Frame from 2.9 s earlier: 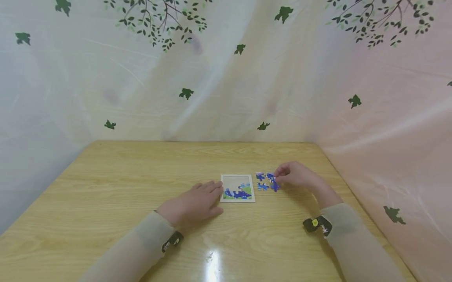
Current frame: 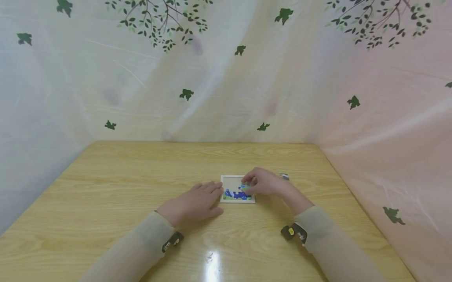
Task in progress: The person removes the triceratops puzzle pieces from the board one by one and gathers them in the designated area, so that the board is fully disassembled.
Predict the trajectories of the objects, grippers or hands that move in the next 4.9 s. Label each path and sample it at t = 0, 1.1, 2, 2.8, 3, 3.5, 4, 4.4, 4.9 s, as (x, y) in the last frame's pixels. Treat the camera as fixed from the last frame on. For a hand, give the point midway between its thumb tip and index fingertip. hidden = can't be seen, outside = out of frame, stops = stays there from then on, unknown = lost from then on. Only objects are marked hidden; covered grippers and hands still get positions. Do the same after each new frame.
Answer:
light blue and green puzzle piece: (246, 187) (246, 186) (251, 179) (278, 177) (283, 181) (287, 187) stops
right hand: (243, 188) (246, 187) (251, 177) (281, 176) (285, 179) (290, 185) stops

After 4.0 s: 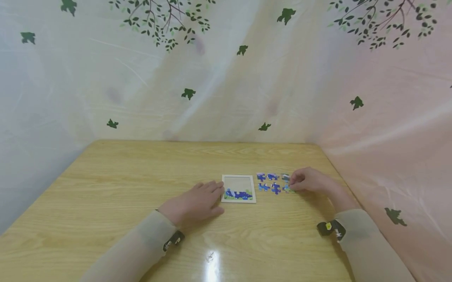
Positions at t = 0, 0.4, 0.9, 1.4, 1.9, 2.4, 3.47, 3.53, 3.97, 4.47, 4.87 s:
right hand: (290, 187) (290, 188) (290, 187) (278, 178) (250, 176) (232, 184) (231, 195) (231, 195) (231, 196) (231, 195) (231, 192)

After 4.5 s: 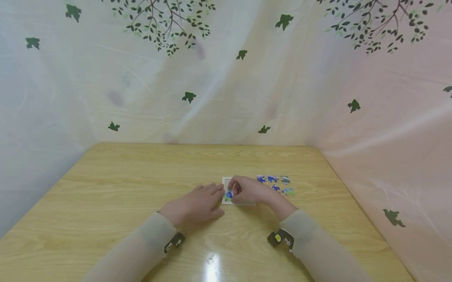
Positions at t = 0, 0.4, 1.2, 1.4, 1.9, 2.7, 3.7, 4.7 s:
blue and green corner puzzle piece: (230, 196) (229, 195) (236, 187) (242, 184) (261, 188) (265, 195) (264, 201) (264, 203)
right hand: (231, 196) (231, 193) (238, 183) (245, 181) (261, 183) (266, 192) (265, 198) (257, 186)

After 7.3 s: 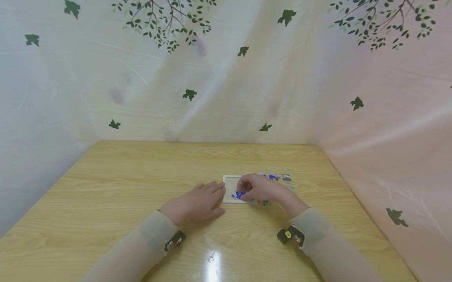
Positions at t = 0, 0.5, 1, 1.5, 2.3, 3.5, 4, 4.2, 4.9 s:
dark blue edge puzzle piece: (239, 195) (239, 191) (247, 180) (266, 184) (280, 198) (282, 203) stops
right hand: (240, 196) (239, 193) (246, 181) (266, 181) (279, 192) (281, 200) (280, 199) (275, 194) (248, 192)

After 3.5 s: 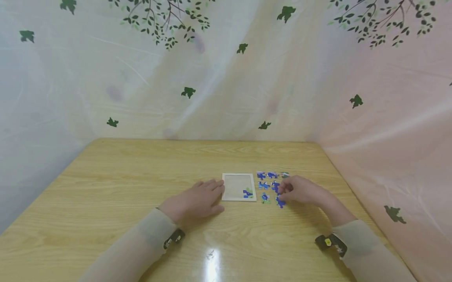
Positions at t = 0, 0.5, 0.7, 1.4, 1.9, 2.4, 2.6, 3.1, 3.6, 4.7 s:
blue, white and green corner puzzle piece: (248, 193) (248, 193) (248, 193) (248, 193) (247, 194) (248, 193) (248, 192) (252, 188) (272, 183) (293, 199)
right hand: (280, 198) (279, 197) (274, 193) (247, 190) (248, 193) (248, 193) (248, 192) (254, 186) (273, 182) (293, 196)

